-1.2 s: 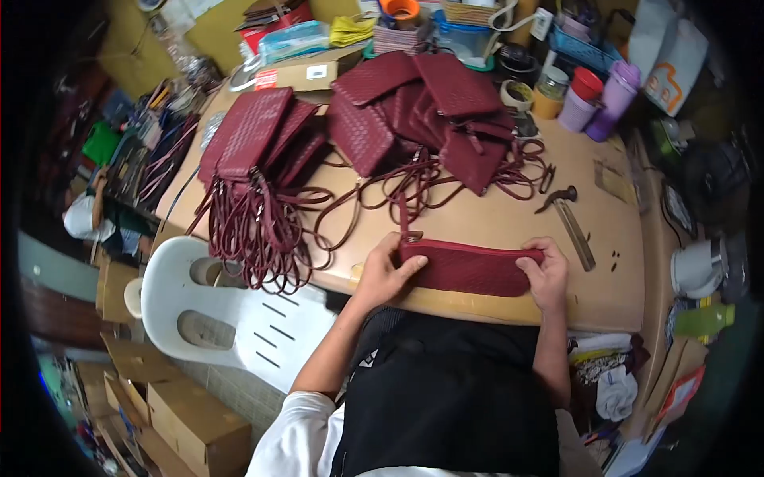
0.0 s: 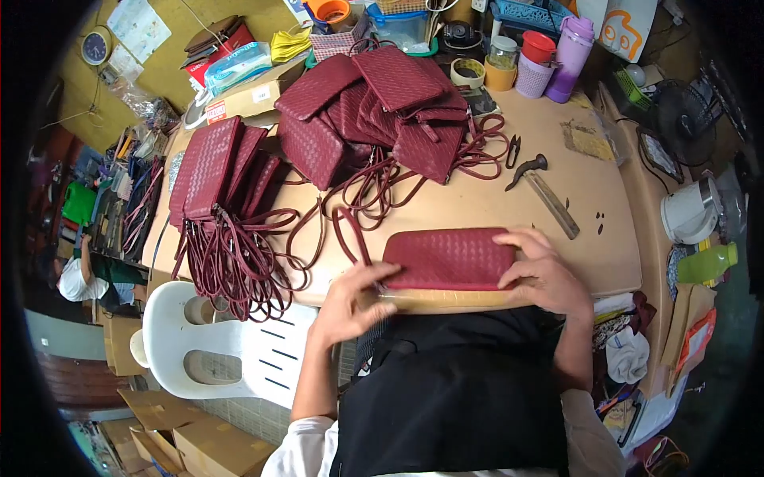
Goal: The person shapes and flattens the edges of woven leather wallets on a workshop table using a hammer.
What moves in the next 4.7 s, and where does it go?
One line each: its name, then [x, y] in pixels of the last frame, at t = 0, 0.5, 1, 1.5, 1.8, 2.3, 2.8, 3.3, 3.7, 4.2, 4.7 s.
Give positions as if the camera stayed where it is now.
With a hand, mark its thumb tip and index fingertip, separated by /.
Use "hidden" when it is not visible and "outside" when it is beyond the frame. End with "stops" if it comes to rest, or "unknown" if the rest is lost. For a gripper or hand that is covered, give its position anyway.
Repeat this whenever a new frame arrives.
maroon woven leather wallet: [449, 259] [447, 264] [447, 269] [446, 278] [452, 267] [447, 268] [449, 267] [451, 267] [446, 271] [460, 283] [460, 289]
hammer with wooden handle: [544, 194] [544, 194] [544, 194] [544, 194] [547, 195] [532, 224] [532, 240] [532, 230] [550, 207] stops
left hand: [398, 313]/[395, 270] [336, 315]/[338, 301] [386, 251]/[388, 250] [379, 251]/[379, 247] [484, 313]/[498, 273] [489, 314]/[503, 270] unknown
right hand: [508, 284]/[515, 274] [490, 254]/[504, 230] [500, 242]/[506, 237] [492, 260]/[499, 251] [532, 197]/[548, 180] [529, 234]/[532, 238] [531, 244]/[542, 244] [527, 242]/[539, 228] [512, 243]/[526, 224] [496, 261]/[499, 248] [496, 259]/[494, 254]

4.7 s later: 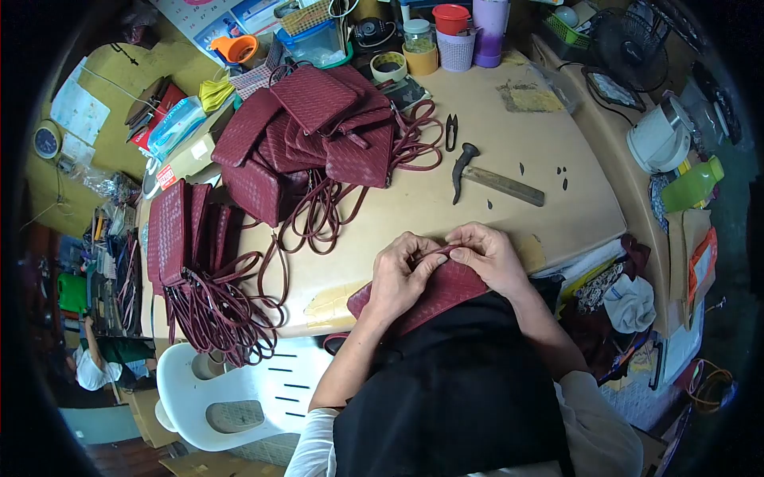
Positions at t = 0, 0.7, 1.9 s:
maroon woven leather wallet: [423, 290] [423, 291] [412, 276]
left hand: [440, 256]/[432, 252] [443, 258]/[436, 250] [466, 286]/[458, 249]
right hand: [451, 250]/[449, 245] [457, 252]/[457, 243] [476, 183]/[484, 165]

